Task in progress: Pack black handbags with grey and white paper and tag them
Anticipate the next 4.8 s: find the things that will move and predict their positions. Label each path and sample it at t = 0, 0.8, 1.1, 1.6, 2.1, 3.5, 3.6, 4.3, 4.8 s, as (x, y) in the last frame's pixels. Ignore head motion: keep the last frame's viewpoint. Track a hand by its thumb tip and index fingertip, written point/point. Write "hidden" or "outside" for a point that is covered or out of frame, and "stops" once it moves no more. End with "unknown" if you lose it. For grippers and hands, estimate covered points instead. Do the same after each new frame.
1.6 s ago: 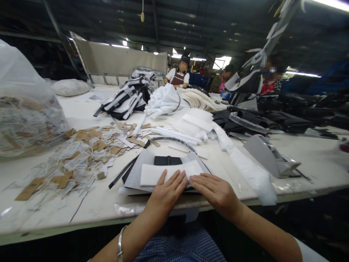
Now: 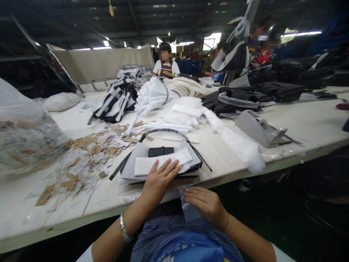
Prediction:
translucent white paper strip: (189, 205) (186, 198) (186, 198) (186, 198) (188, 205) (186, 165) (184, 164) (184, 161) (185, 161)
left hand: (169, 175)/(182, 166) (174, 180)/(184, 168) (176, 182)/(184, 170) (174, 179)/(184, 171) (175, 178)/(184, 171) (175, 180)/(181, 174) (175, 179)/(181, 173) (174, 174)/(181, 167) (175, 174)/(182, 168)
right hand: (194, 202)/(185, 200) (194, 176)/(184, 171) (195, 178)/(184, 171) (196, 195)/(187, 191) (194, 198)/(182, 195) (188, 162)/(180, 161) (186, 159)/(180, 160) (180, 158)/(174, 144) (181, 148)/(178, 142)

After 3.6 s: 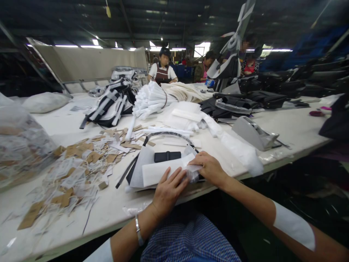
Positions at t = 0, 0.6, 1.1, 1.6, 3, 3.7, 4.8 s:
small piece of clear tape: hidden hidden hidden hidden (284, 144) (263, 153) (188, 164)
left hand: (184, 186)/(189, 179) (183, 181)/(190, 173) (184, 181)/(189, 174) (179, 181)/(190, 173) (179, 181)/(189, 173) (182, 182)/(191, 173) (187, 182)/(191, 175)
right hand: (194, 165)/(188, 166) (186, 163)/(179, 149) (186, 153)/(183, 147) (268, 123)/(267, 125) (285, 142)/(285, 145) (272, 157)/(264, 156) (186, 164)/(188, 162)

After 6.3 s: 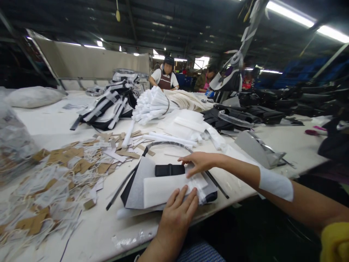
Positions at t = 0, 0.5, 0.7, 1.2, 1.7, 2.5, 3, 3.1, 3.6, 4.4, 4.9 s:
black handbag wrapped in grey paper and white foam: (169, 188) (169, 188) (169, 188) (169, 188) (172, 185) (172, 183) (172, 180) (170, 178) (167, 174) (166, 174) (160, 163)
translucent white paper strip: (199, 186) (199, 186) (199, 186) (199, 186) (198, 186) (197, 177) (196, 175) (194, 169) (189, 163) (188, 161) (171, 150)
translucent white paper strip: hidden hidden hidden hidden hidden hidden hidden hidden hidden (220, 218) (200, 241)
left hand: (194, 208)/(198, 197) (193, 206)/(198, 196) (194, 206)/(198, 196) (192, 206)/(197, 193) (153, 204)/(164, 189) (154, 207)/(167, 190) (160, 209)/(165, 187) (159, 207)/(162, 185) (151, 198)/(157, 183) (151, 197)/(156, 182) (145, 191)/(139, 174)
right hand: (187, 175)/(178, 161) (185, 173)/(176, 166) (184, 169)/(179, 165) (202, 207)/(194, 187) (202, 203)/(193, 188) (208, 201)/(198, 192) (195, 221)/(198, 214) (190, 226)/(196, 215) (230, 165)/(222, 158) (217, 180)/(210, 177) (176, 225)/(168, 193)

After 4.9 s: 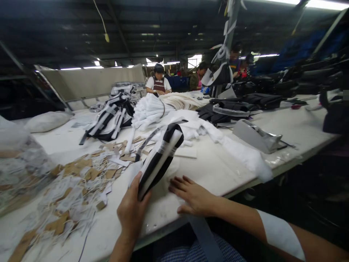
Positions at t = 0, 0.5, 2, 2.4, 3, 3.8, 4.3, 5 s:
black handbag wrapped in grey paper and white foam: (158, 162) (162, 162) (174, 181) stops
translucent white paper strip: (166, 148) (174, 151) hidden hidden hidden hidden hidden (202, 168)
translucent white paper strip: (201, 227) (192, 223) (187, 222) (188, 221) (184, 222) (188, 221) (186, 220) (143, 152)
left hand: (147, 188)/(138, 173) (149, 190)/(146, 174) (171, 203)/(178, 190) stops
right hand: (178, 215)/(168, 188) (163, 167)/(157, 168) (149, 155)/(150, 155) (148, 160)/(153, 158) (151, 148)/(151, 139) (153, 171)/(160, 176) (161, 154)/(169, 158) (154, 150)/(149, 152)

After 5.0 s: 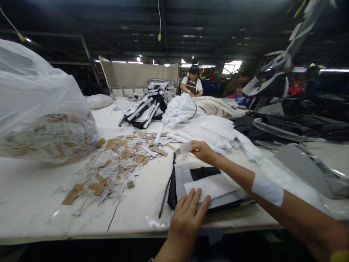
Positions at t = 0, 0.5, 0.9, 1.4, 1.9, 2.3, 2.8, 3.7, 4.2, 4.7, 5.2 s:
translucent white paper strip: (185, 150) (183, 144) (182, 154) (179, 150) (181, 152) (182, 153) (182, 153) (192, 182) stops
left hand: (200, 209)/(209, 198) (201, 208)/(209, 197) (201, 207)/(209, 197) (201, 207)/(209, 196) (201, 207)/(209, 196) (199, 207)/(209, 197) (200, 207)/(209, 197) (200, 210)/(208, 198) (198, 209)/(208, 196) (191, 209)/(201, 196) (197, 211)/(200, 197)
right hand: (186, 150)/(181, 150) (189, 145)/(181, 141) (189, 153)/(179, 151) (180, 148)/(178, 146) (183, 149)/(182, 148) (184, 152)/(181, 148) (184, 150)/(182, 149) (197, 180)/(195, 185) (200, 185)/(198, 187) (202, 188)/(200, 193) (204, 193)/(200, 197)

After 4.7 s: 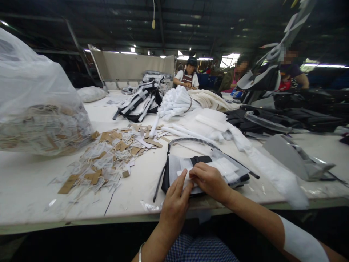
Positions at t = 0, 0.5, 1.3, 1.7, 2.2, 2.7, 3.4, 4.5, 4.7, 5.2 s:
translucent white paper strip: (185, 171) (185, 170) (185, 170) (183, 172) (183, 172) (183, 172) (186, 172) (202, 247) (204, 250) (204, 232)
right hand: (193, 174)/(191, 179) (195, 179)/(191, 182) (195, 175)/(191, 174) (187, 164)/(182, 164) (186, 156)/(184, 159) unknown

